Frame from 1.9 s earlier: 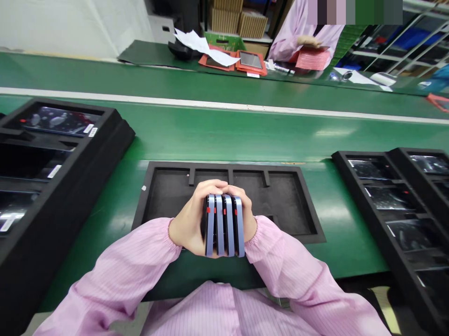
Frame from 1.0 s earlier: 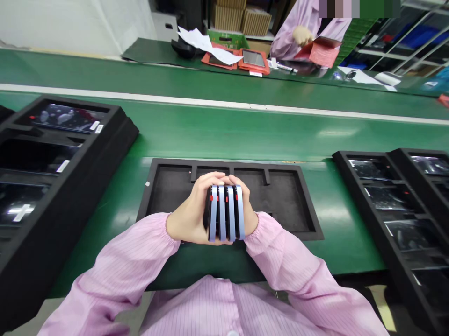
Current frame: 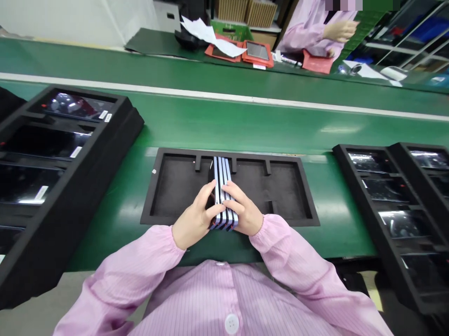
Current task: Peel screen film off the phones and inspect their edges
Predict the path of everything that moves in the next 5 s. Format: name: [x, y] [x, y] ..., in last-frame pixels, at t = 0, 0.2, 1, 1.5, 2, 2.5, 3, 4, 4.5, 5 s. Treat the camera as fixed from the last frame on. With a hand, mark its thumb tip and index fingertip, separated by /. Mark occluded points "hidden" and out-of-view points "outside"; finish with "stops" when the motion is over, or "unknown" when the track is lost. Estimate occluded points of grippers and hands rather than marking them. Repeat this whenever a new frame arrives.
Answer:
stack of blue phones: [223, 191] [224, 193] [220, 194] [218, 198] [217, 198] [217, 199] [222, 186] stops
left hand: [212, 209]/[224, 205] [213, 216]/[225, 211] [215, 156]/[213, 152] [212, 159]/[219, 160] [211, 159]/[217, 160] [206, 161]/[215, 161] [218, 147]/[225, 149] [214, 148]/[224, 152] [210, 144]/[223, 152] [209, 143]/[224, 151]
right hand: [222, 212]/[220, 202] [221, 223]/[222, 201] [214, 170]/[218, 158] [219, 168]/[218, 159] [219, 168]/[217, 159] [219, 170]/[219, 162] [226, 162]/[224, 142] [236, 157]/[224, 149] [235, 157]/[224, 151] [232, 158]/[225, 152]

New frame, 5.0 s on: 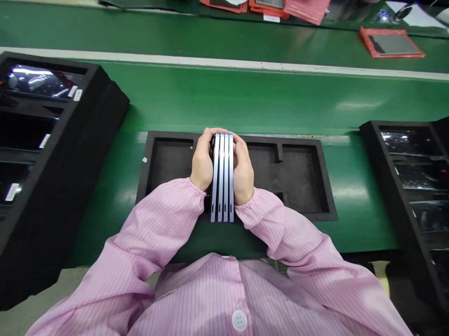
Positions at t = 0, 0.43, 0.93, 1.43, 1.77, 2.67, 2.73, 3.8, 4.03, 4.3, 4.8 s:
stack of blue phones: [222, 177] [223, 177] [223, 178] [224, 179] [223, 179] [220, 179] [220, 180] [223, 179] [223, 181] [227, 177] [228, 192]
left hand: [206, 123]/[226, 134] [207, 124]/[227, 134] [209, 125]/[228, 135] [208, 127]/[230, 137] [206, 126]/[228, 137] [197, 124]/[221, 134] [198, 127]/[221, 135] [200, 132]/[225, 134] [209, 130]/[219, 127] [226, 139]/[219, 122] [238, 243]/[216, 143]
right hand: [237, 142]/[228, 135] [237, 142]/[228, 137] [239, 144]/[229, 137] [239, 145]/[230, 136] [235, 145]/[229, 137] [229, 151]/[219, 141] [215, 160]/[218, 141] [202, 189]/[221, 139] [205, 187]/[224, 142] [209, 187]/[231, 132] unknown

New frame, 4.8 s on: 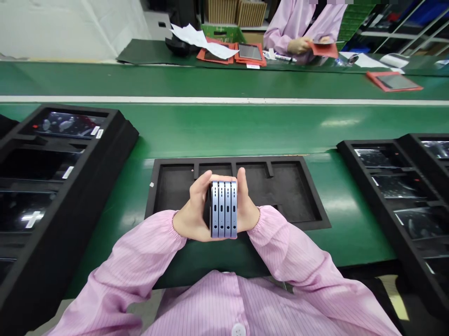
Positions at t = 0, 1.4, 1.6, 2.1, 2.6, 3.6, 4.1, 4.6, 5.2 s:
stack of blue phones: [223, 209] [222, 218] [223, 218] [223, 219] [223, 220] [219, 207] [223, 210] [224, 212] [221, 206]
left hand: [235, 255]/[211, 173] [233, 258]/[222, 185] unknown

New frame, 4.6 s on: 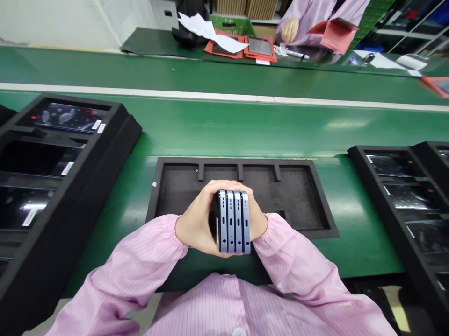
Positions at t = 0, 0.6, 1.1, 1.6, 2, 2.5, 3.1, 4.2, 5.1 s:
stack of blue phones: [233, 221] [230, 215] [231, 215] [231, 216] [226, 213] [232, 224] [235, 240] hidden [280, 203]
blue phone: hidden hidden hidden hidden hidden hidden hidden [192, 216] [185, 206]
left hand: [240, 263]/[236, 188] [242, 271]/[232, 183] [213, 204]/[230, 183] [237, 293]/[237, 183] [249, 237]/[234, 187] [249, 281]/[246, 192] [247, 279]/[246, 206] [206, 244]/[216, 259] [176, 229]/[196, 232]
right hand: [217, 242]/[227, 189] [217, 248]/[227, 184] [214, 240]/[227, 183] [217, 249]/[228, 184] [213, 246]/[226, 183] [215, 252]/[232, 189] [216, 250]/[228, 201] unknown

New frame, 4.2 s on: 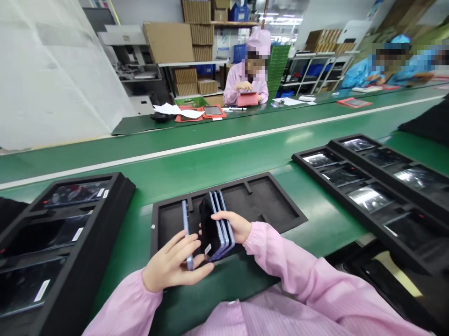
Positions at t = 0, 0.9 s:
left hand: [203, 255]/[211, 259] [177, 255]/[195, 252]

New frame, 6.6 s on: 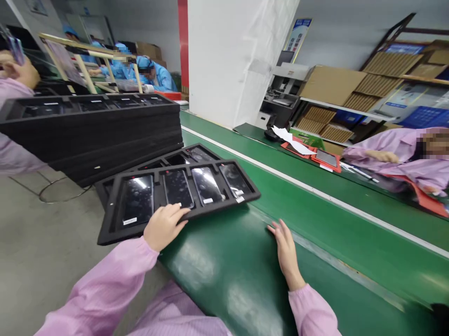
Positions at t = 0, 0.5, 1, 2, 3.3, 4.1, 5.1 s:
black foam tray of four phones: [184, 191] [249, 248] [267, 273] [262, 256] stops
clear screen film with red tab: [138, 199] [196, 219] [217, 233] [217, 233] [200, 241] [180, 255] [221, 241]
left hand: [185, 218]/[188, 211] [228, 269]/[232, 269] [231, 218]/[231, 208] [225, 186]/[227, 192] stops
right hand: [278, 230]/[275, 221] [336, 315]/[336, 295] outside [228, 213]/[232, 216] [199, 230]/[193, 224] [189, 247]/[188, 256] [239, 220]/[234, 223]

